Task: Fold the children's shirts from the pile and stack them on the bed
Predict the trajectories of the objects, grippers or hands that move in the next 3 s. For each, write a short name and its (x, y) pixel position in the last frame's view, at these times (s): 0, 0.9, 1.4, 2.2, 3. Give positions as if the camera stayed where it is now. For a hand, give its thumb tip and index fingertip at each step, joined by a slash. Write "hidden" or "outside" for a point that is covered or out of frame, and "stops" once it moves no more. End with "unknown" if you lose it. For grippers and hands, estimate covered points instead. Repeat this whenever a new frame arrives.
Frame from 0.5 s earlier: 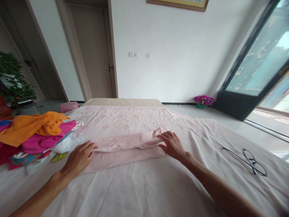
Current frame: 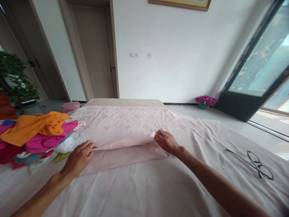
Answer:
left hand: (91, 150)/(96, 148) (103, 144)/(106, 143) (112, 148)/(111, 139) (90, 149)/(93, 145) (82, 158)/(89, 156)
right hand: (157, 139)/(155, 139) (158, 135)/(156, 128) (159, 132)/(163, 125) (157, 135)/(159, 130) (158, 148)/(152, 146)

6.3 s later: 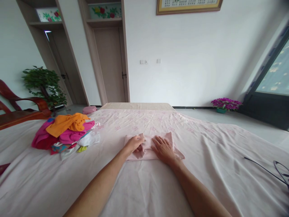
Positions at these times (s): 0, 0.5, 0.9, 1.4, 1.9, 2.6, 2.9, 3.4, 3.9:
pale pink children's shirt: (150, 148) (150, 148) (148, 148) (146, 149) (145, 148) (147, 146) (148, 145) (150, 148) (138, 148)
left hand: (143, 138)/(142, 140) (139, 147)/(138, 139) (112, 140)/(111, 134) (113, 142)/(114, 136) (114, 142)/(116, 137) (138, 147)/(136, 138) (140, 152)/(139, 142) (132, 142)/(130, 139) (124, 141)/(124, 141)
right hand: (154, 147)/(153, 139) (154, 147)/(153, 139) (153, 140)/(152, 143) (141, 142)/(144, 141) (141, 138)/(141, 134) (146, 138)/(147, 132) (149, 139)/(149, 132) (154, 139)/(152, 134) (149, 141)/(149, 134)

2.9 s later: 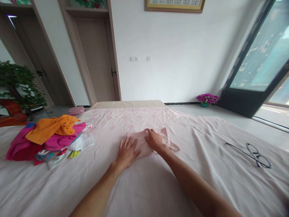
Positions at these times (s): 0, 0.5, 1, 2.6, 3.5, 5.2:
pale pink children's shirt: (145, 142) (147, 145) (136, 146) (147, 143) (138, 146) (152, 143)
left hand: (139, 149)/(136, 140) (130, 140)/(127, 138) (121, 140)/(121, 141) unknown
right hand: (146, 136)/(145, 130) (151, 135)/(149, 131) (147, 138)/(146, 131) (149, 135)/(146, 131) (136, 127)/(131, 128) (152, 132)/(150, 135)

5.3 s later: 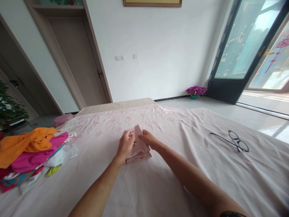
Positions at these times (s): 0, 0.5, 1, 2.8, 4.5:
pale pink children's shirt: (138, 146) (139, 146) (135, 147) hidden (166, 122)
left hand: (134, 136)/(134, 130) (142, 144)/(140, 136) (133, 149)/(131, 139) (126, 169)/(132, 167) (117, 156)/(123, 153)
right hand: (137, 136)/(137, 135) (145, 138)/(144, 133) (136, 140)/(136, 131) unknown

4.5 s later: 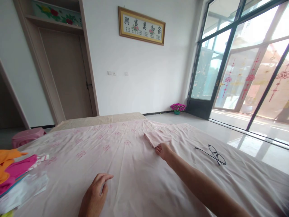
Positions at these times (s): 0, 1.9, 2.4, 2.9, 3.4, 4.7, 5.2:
pale pink children's shirt: (157, 138) (151, 140) stops
orange children's shirt: (7, 162) (7, 162) (7, 162) hidden hidden (107, 162) (108, 165)
left hand: (104, 183)/(112, 178) (98, 186)/(108, 179) outside unknown
right hand: (156, 144)/(157, 143) (138, 156)/(138, 149) (134, 162)/(134, 154) (134, 162)/(134, 154) (134, 162)/(134, 154) (125, 160)/(124, 152) (118, 172)/(115, 170)

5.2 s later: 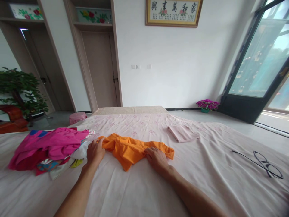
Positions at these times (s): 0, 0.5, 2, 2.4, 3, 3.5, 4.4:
orange children's shirt: (132, 149) (138, 149) (132, 152) (135, 145) (132, 132) (134, 142) (136, 155)
left hand: (103, 147)/(105, 140) (106, 140)/(107, 138) (95, 151)/(97, 150) (102, 123)/(99, 126) (92, 144)/(96, 143) (97, 168)/(105, 164) (114, 151)/(114, 148)
right hand: (148, 154)/(145, 152) (172, 138)/(169, 131) (171, 159)/(168, 154) (161, 123)/(160, 124) (171, 135)/(165, 133) (174, 148)/(166, 144) (158, 130)/(157, 130)

